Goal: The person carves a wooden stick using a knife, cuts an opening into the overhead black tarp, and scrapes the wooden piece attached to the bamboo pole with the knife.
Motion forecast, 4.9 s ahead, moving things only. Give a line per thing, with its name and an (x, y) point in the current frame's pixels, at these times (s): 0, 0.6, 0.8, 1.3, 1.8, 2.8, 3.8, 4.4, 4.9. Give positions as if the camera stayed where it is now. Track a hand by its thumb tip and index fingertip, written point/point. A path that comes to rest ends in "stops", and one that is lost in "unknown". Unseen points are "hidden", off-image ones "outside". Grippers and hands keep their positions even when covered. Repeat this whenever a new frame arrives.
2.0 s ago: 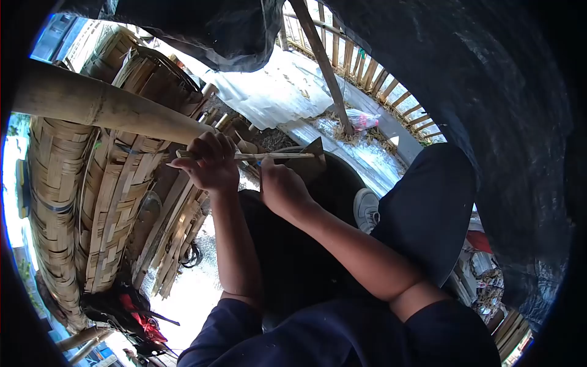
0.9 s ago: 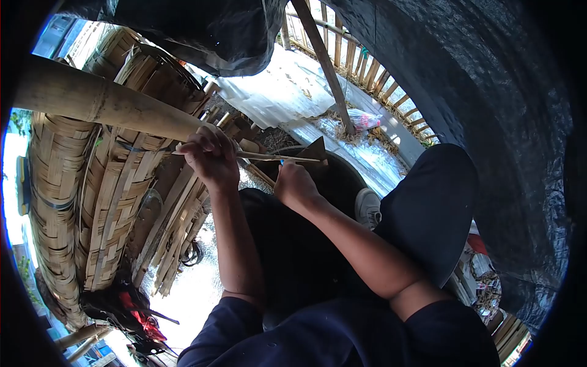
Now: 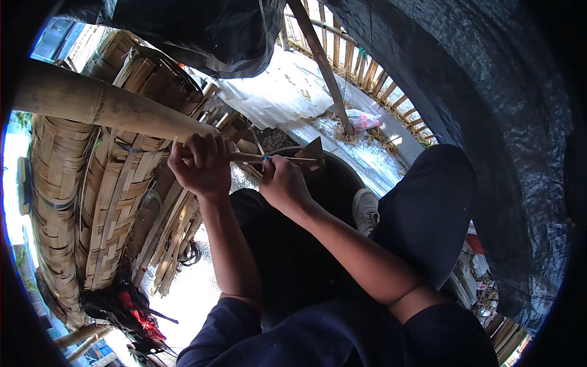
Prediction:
thin bamboo stick: (246, 158) (241, 163) (239, 164) (236, 165) (241, 160) (232, 154) (234, 144) (233, 148) (238, 150)
blue-handled knife: (265, 157) (263, 164) (261, 163) (262, 167) (297, 189) (302, 165) (276, 145) (278, 147) (281, 146)
left hand: (173, 143)/(197, 159) (165, 162)/(188, 169) (164, 160)/(186, 170) (160, 163)/(180, 173) (169, 151)/(191, 161) (161, 143)/(181, 151) (238, 165)/(255, 173) (281, 252)/(282, 227) (227, 151)/(207, 131)
right hand: (266, 162)/(270, 166) (264, 169)/(270, 176) (264, 169)/(270, 176) (263, 169)/(271, 174) (301, 192)/(303, 192) (303, 175)/(311, 172) (265, 158)/(274, 155) (266, 161)/(278, 157) (268, 158)/(279, 156)

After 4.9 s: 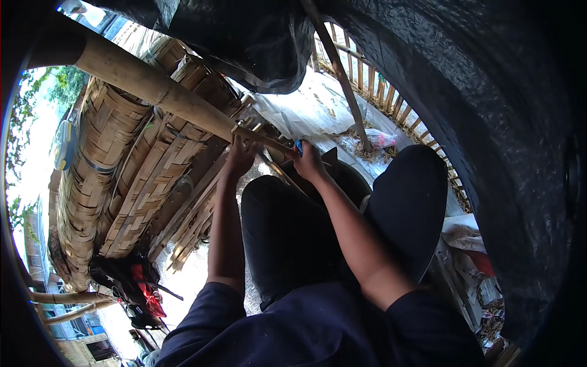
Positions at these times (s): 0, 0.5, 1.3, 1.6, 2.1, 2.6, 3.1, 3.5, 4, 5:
thin bamboo stick: (266, 142) (267, 142) (252, 134) (248, 133) (258, 133) (264, 137) (267, 134) (267, 132) (264, 132) (258, 127)
blue-handled knife: (298, 143) (296, 142) (286, 134) (278, 132) (328, 133) (278, 142) (298, 149) (301, 149) (296, 149) (375, 72)
black tarp: (477, 96) (477, 96) (477, 96) (477, 96) (477, 96) (477, 96) (477, 96) (477, 96) (477, 96) (462, 100)
left hand: (257, 142)/(244, 127) (252, 129)/(255, 121) (213, 119)/(237, 127) (207, 115)/(229, 126) (206, 118)/(231, 129) (209, 124)/(233, 134) (210, 116)/(232, 129) (209, 118)/(235, 126) (210, 114)/(233, 124) (215, 107)/(236, 118)
right hand: (287, 151)/(296, 151) (288, 150)/(296, 149) (277, 148)/(285, 143) (272, 145)/(280, 142) (329, 135)/(324, 142) (279, 150)/(283, 151) (297, 156)/(299, 154) (299, 153)/(302, 154) (296, 152)/(299, 156) (377, 74)/(380, 86)

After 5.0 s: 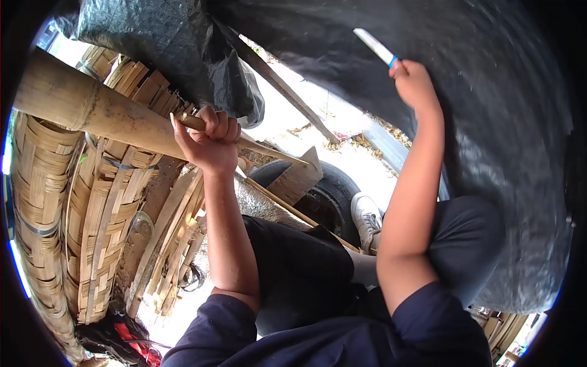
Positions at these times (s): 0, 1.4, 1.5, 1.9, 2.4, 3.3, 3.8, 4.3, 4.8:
thin bamboo stick: (244, 143) (214, 124) (213, 123) (214, 124) (218, 127) (232, 129) (220, 123) (259, 129) (353, 39)
blue-handled knife: (391, 61) (257, 39) (249, 37) hidden hidden (333, 108) (299, 160) (368, 111) (367, 123)
long wooden plank: (284, 90) (284, 90) (284, 90) (275, 79) (282, 59) (330, 85) (291, 143) (372, 86) (359, 95)
black tarp: (449, 87) (357, 30) (336, 26) (320, 26) (437, 40) (437, 40) (437, 40) (437, 40) (512, 74)
left hand: (171, 119)/(207, 133) (187, 109)/(202, 125) (187, 109)/(203, 126) (184, 114)/(202, 129) (185, 107)/(201, 120) (198, 87)/(195, 72) (195, 92)/(209, 70) (265, 78)/(278, 74) (433, 8)/(398, 12)
right hand: (396, 63)/(395, 77) (246, 46)/(255, 34) (236, 45)/(250, 36) (239, 47)/(248, 38) (265, 57)/(274, 48) (324, 110)/(333, 92) (306, 157)/(310, 139) (364, 118)/(380, 99) (363, 125)/(378, 106)

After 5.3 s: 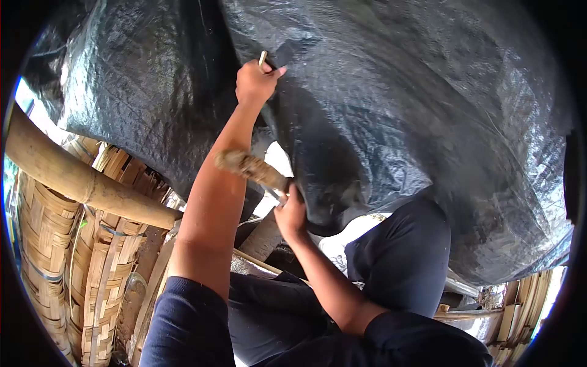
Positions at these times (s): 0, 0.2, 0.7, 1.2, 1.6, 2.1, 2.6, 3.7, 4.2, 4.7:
thin bamboo stick: (260, 78) (254, 75) (295, 127) (288, 129) (261, 205) (242, 217) (245, 208) (211, 221) (210, 215) (216, 211)
blue-handled knife: (280, 197) (287, 195) (350, 161) (355, 159) (359, 159) (359, 124) (358, 94) (255, 207) (226, 216) (226, 219)
long wooden plank: (264, 175) (274, 168) (364, 132) (371, 129) (368, 136) (346, 111) (339, 112) (308, 150) stops
black tarp: (385, 101) (386, 90) (398, 75) (399, 76) (399, 76) (399, 76) (391, 69) (339, 134) stops
left hand: (284, 72)/(268, 76) (280, 73)/(265, 78) (333, 110)/(342, 104) (300, 92)/(313, 84) (239, 171)/(246, 169) (248, 191)/(259, 191) (252, 186)/(263, 182) (172, 208)/(195, 225) (166, 206)/(182, 219) (171, 202)/(188, 216)
right hand: (283, 200)/(292, 182) (290, 194)/(296, 181) (345, 158)/(356, 149) (350, 158)/(362, 146) (352, 156)/(363, 145) (350, 122)/(357, 115) (350, 95)/(356, 98) (257, 213)/(255, 213) (233, 231)/(235, 228) (233, 236)/(235, 233)

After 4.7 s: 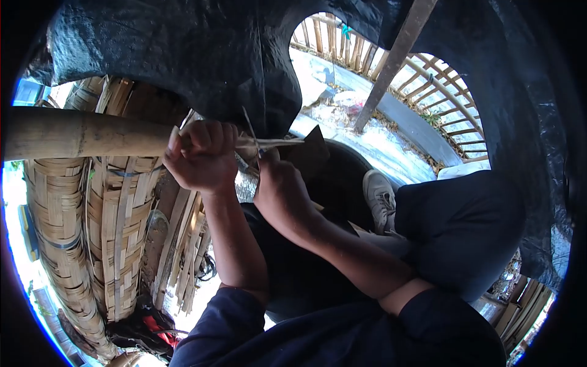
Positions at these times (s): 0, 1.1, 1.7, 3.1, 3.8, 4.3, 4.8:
thin bamboo stick: (242, 142) (224, 152) (218, 154) (213, 151) (227, 162) (222, 147) (244, 138)
blue-handled knife: (259, 149) (253, 147) (254, 146) (295, 145) (296, 144) (303, 144) (302, 135)
left hand: (168, 137)/(198, 153) (144, 148)/(168, 160) (146, 148)/(173, 160) (146, 138)/(171, 152) (156, 140)/(195, 161) (160, 132)/(191, 142) (171, 134)/(201, 147)
right hand: (267, 172)/(271, 168) (258, 155)/(264, 156) (255, 153)/(261, 154) (297, 152)/(300, 152) (297, 144)/(300, 155) (304, 144)/(310, 157) (303, 135)/(308, 149)

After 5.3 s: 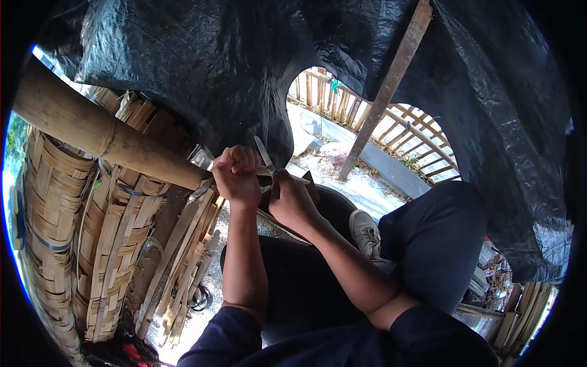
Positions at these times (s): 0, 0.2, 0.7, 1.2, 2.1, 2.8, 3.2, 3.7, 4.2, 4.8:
blue-handled knife: (272, 170) (273, 169) (278, 174) (274, 172) (253, 179) (266, 179) (264, 179) (269, 178) (275, 179) (261, 181)
left hand: (227, 157)/(234, 171) (224, 153)/(234, 170) (204, 154)/(220, 168) (198, 151)/(214, 165) (192, 158)/(206, 170) (194, 153)/(208, 168) (186, 155)/(200, 169) (199, 150)/(213, 165) (209, 149)/(223, 164) (193, 152)/(211, 165)
right hand: (272, 192)/(278, 185) (276, 186)/(276, 183) (278, 180)/(281, 179) (273, 187)/(276, 185) (251, 189)/(253, 182) (267, 193)/(268, 185) (268, 190)/(270, 185) (268, 193)/(270, 185) (275, 188)/(277, 188) (263, 189)/(267, 187)

